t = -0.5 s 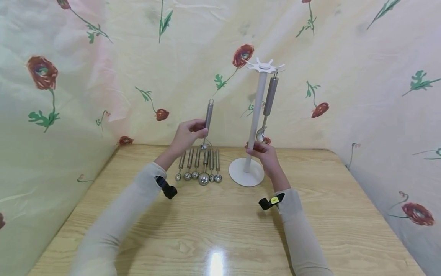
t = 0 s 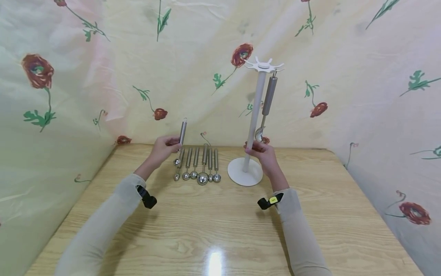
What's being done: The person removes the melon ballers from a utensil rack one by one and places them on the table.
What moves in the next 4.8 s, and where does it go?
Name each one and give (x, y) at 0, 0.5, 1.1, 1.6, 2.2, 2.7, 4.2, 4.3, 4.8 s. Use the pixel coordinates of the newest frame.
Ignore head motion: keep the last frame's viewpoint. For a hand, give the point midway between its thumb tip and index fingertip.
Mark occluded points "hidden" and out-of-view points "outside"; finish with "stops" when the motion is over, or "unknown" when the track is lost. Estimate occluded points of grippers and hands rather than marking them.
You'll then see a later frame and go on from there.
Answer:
small steel melon baller: (181, 143) (171, 151) (170, 159) (172, 162) (171, 164) stops
left hand: (188, 141) (178, 150) (177, 157) (180, 159) (178, 159) (179, 160) (204, 141) (211, 137) (248, 121)

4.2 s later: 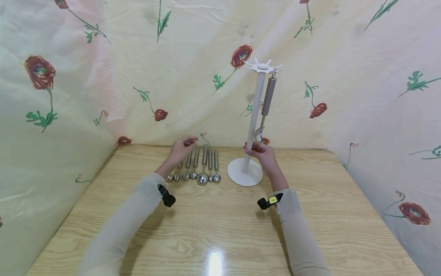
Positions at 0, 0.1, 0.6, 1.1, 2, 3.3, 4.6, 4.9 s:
large steel scoop with hanging loop: (265, 109) (265, 109) (265, 109) (265, 109) (268, 111) (270, 115) (220, 128) (205, 130)
left hand: (204, 141) (211, 137) (247, 121) (267, 113) (276, 111) (277, 116) (228, 131) (213, 133)

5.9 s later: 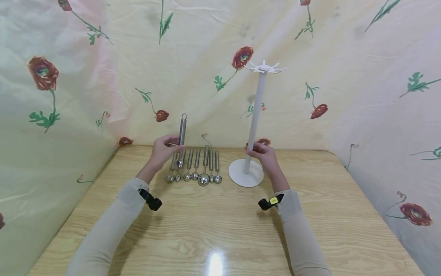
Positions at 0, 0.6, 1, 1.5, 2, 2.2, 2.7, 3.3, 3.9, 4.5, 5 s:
large steel scoop with hanging loop: (182, 143) (173, 147) (167, 151) (164, 152) (162, 155) (162, 158) (163, 160) (162, 161) stops
left hand: (190, 142) (182, 146) (177, 148) (172, 149) (172, 151) (172, 153) (172, 158) stops

